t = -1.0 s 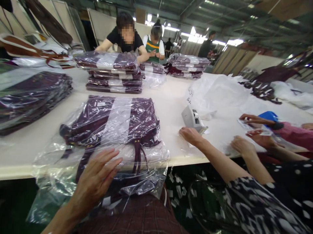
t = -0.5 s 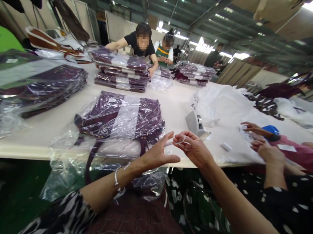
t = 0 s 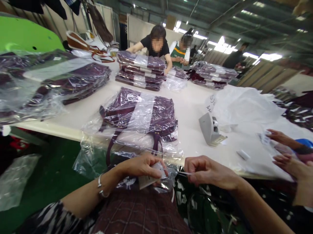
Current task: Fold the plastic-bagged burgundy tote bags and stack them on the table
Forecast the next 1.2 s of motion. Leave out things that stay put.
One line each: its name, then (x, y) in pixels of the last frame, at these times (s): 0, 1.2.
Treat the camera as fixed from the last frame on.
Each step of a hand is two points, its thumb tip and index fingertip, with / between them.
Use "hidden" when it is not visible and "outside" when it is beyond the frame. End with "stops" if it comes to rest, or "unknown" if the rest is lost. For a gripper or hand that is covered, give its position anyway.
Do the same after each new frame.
white paper strip: (152, 175) (125, 183)
piece of clear tape: (182, 173) (143, 203)
left hand: (165, 175)/(168, 174) (119, 172)/(114, 180)
right hand: (188, 175)/(194, 178) (139, 215)/(136, 207)

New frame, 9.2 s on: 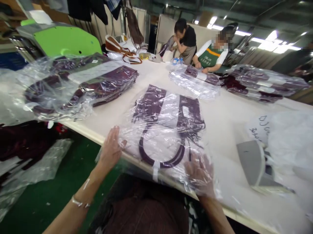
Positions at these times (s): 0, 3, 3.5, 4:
white paper strip: (156, 170) (156, 170) (164, 157) (165, 159)
left hand: (124, 139)/(121, 129) (111, 145)/(106, 146) (109, 145)/(107, 149) (104, 147)/(108, 150)
right hand: (190, 163)/(192, 152) (159, 139)/(158, 129) (173, 132)/(174, 124) unknown

